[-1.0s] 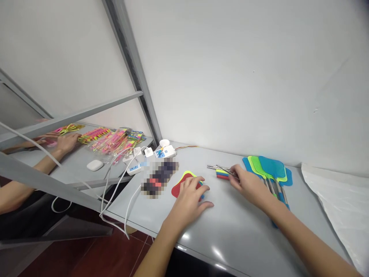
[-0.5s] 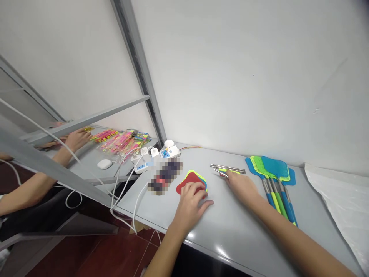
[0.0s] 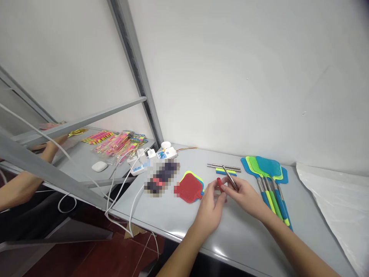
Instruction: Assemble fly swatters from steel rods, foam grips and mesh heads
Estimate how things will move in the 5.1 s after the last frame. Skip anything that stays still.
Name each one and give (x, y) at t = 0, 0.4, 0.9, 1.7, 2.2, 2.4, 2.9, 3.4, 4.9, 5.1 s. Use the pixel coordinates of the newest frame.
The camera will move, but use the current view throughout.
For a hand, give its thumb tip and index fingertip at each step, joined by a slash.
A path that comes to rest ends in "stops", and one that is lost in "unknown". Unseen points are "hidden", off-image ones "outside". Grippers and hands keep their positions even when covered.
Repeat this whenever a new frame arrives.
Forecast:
telescopic steel rod: (231, 178) (263, 170) (245, 173) (231, 181) (227, 184) (217, 185) (169, 195) (170, 190) (235, 195) (235, 196)
red foam grip: (220, 183) (229, 196) (229, 198) (223, 202) (219, 204) (207, 207) (172, 220) (174, 221) hidden hidden
red mesh swatter head: (189, 188) (189, 188) (189, 188) (189, 188) (189, 188) (189, 188) (186, 190) (188, 184) (257, 164) (254, 166)
left hand: (223, 193)/(222, 185) (230, 200)/(234, 203) (232, 204)/(233, 208) (232, 202)/(236, 199) (223, 205)/(225, 210) (211, 208)/(215, 212) (177, 202)/(179, 212) (175, 197)/(178, 209) (232, 203)/(233, 218) (232, 203)/(230, 219)
right hand: (223, 185)/(221, 187) (258, 159)/(252, 169) (237, 167)/(236, 180) (224, 179)/(223, 186) (221, 169)/(219, 186) (210, 173)/(209, 192) (187, 197)/(190, 177) (190, 194)/(193, 172) (255, 166)/(248, 168) (252, 169)/(246, 170)

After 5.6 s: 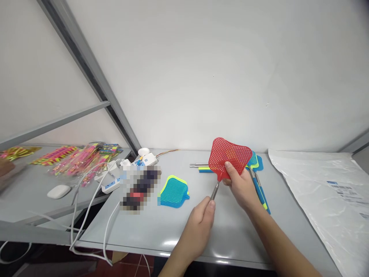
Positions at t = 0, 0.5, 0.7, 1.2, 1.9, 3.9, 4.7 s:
telescopic steel rod: (215, 192) (220, 198) (217, 208) (247, 231) (253, 199) (270, 162) (280, 166)
red foam grip: hidden (207, 243) (207, 276) outside outside hidden (206, 222)
red mesh swatter head: (229, 158) (232, 161) (225, 173) (284, 173) (321, 132) (338, 79) outside
left hand: (213, 202)/(212, 217) (218, 203)/(223, 218) (223, 205)/(224, 221) (236, 259)/outside (226, 247)/(219, 269) (205, 234)/(202, 250) (205, 224)/(208, 236)
right hand: (226, 165)/(228, 175) (220, 181)/(217, 192) (219, 186)/(217, 195) (241, 201)/(240, 221) (267, 164)/(261, 189) (223, 184)/(223, 209) (243, 176)/(227, 180)

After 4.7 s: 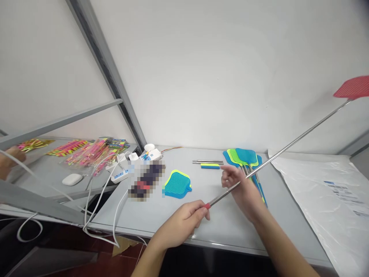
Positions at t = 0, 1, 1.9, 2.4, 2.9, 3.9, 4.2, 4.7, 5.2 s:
telescopic steel rod: (274, 157) (238, 180) (214, 192) (238, 159) (238, 162) (253, 156) (252, 164) (251, 167) (247, 168)
red foam grip: (206, 206) (198, 203) (203, 199) (242, 168) (248, 168) (260, 164) (263, 173) (257, 172) (253, 173)
red mesh swatter head: (356, 88) (305, 145) (248, 170) (243, 139) (240, 142) (251, 134) (244, 145) (243, 147) (241, 151)
left hand: (206, 207)/(208, 219) (196, 203)/(197, 216) (201, 199)/(201, 212) (241, 171)/(241, 180) (243, 173)/(242, 174) (253, 167)/(254, 169) (245, 180)/(248, 178) (248, 187)/(250, 178) (249, 187)/(250, 177)

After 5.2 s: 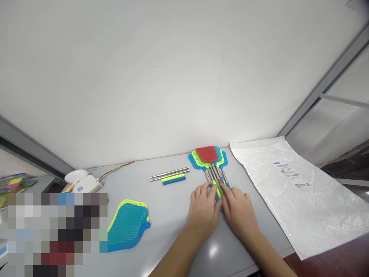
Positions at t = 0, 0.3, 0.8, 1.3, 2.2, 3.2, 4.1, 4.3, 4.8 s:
red foam grip: (220, 185) (223, 202) stops
telescopic steel rod: (170, 172) (170, 172) (170, 172) (164, 178) (198, 160) (224, 175) (198, 183) (201, 185) (168, 229)
blue foam grip: (174, 180) (174, 180) (174, 180) (174, 180) (179, 183) (184, 197) (193, 200) (195, 201) (172, 234)
left hand: (219, 200)/(219, 186) (218, 202)/(219, 188) (179, 218)/(185, 211) (137, 247)/(145, 235) (170, 193)/(170, 192) (181, 201)/(182, 198) (200, 205)/(201, 206) (191, 209)/(193, 213) (155, 260)/outside
right hand: (225, 196)/(220, 184) (225, 195)/(221, 184) (216, 202)/(213, 196) (165, 176)/(165, 176) (194, 167)/(194, 161) (227, 160)/(225, 175) (188, 186)/(194, 206) (188, 189)/(182, 183) (164, 194)/(161, 239)

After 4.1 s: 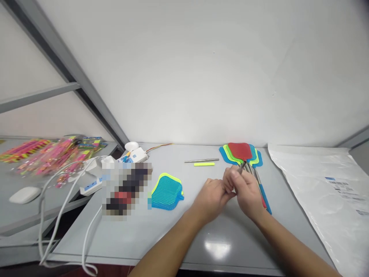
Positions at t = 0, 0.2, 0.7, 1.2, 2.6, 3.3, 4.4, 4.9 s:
telescopic steel rod: (239, 171) (239, 174) (211, 203) (177, 211) (138, 209) (161, 189) (208, 196) (207, 199)
blue foam grip: (222, 187) (225, 188) (204, 207) (177, 232) (156, 239) (175, 222) hidden hidden
blue mesh swatter head: (167, 192) (167, 192) (167, 192) (167, 192) (166, 196) (178, 174) (229, 165) (225, 168)
left hand: (232, 192)/(232, 193) (226, 192)/(226, 197) (204, 218)/(206, 238) (150, 218)/(174, 229) (144, 215)/(148, 225) (166, 197)/(174, 204) (205, 205)/(212, 209) (205, 205)/(213, 213)
right hand: (232, 170)/(234, 189) (234, 171)/(228, 165) (222, 168)/(216, 202) (187, 173)/(182, 200) (167, 196)/(172, 180) (180, 170)/(183, 173) (228, 168)/(232, 157) (224, 172)/(225, 165)

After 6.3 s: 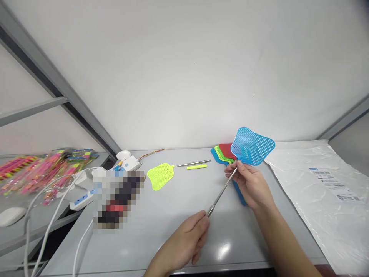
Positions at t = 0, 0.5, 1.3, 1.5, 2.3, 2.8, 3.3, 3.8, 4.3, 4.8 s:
telescopic steel rod: (223, 191) (216, 178) (232, 178) (233, 183) (252, 175) (243, 172) (265, 173) (264, 163) (254, 177) (253, 180)
blue foam grip: hidden (182, 254) hidden hidden hidden hidden hidden hidden (180, 223) (185, 213)
blue mesh swatter head: (252, 146) (236, 141) (283, 131) (293, 139) (313, 129) (301, 131) hidden hidden hidden hidden
left hand: (208, 216)/(204, 233) (205, 200)/(212, 211) (201, 210)/(203, 225) (196, 213)/(189, 230) (201, 208)/(195, 224) (200, 202)/(198, 216) (179, 216)/(171, 234) (197, 210)/(198, 224) (177, 225)/(178, 240) (180, 216)/(183, 226)
right hand: (237, 162)/(231, 167) (208, 185)/(204, 196) (231, 178)/(222, 180) (235, 176)/(225, 182) (224, 191)/(218, 193) (231, 179)/(227, 180) (296, 155)/(290, 156) (215, 194)/(213, 196) (246, 172)/(240, 174) (238, 170)/(232, 190)

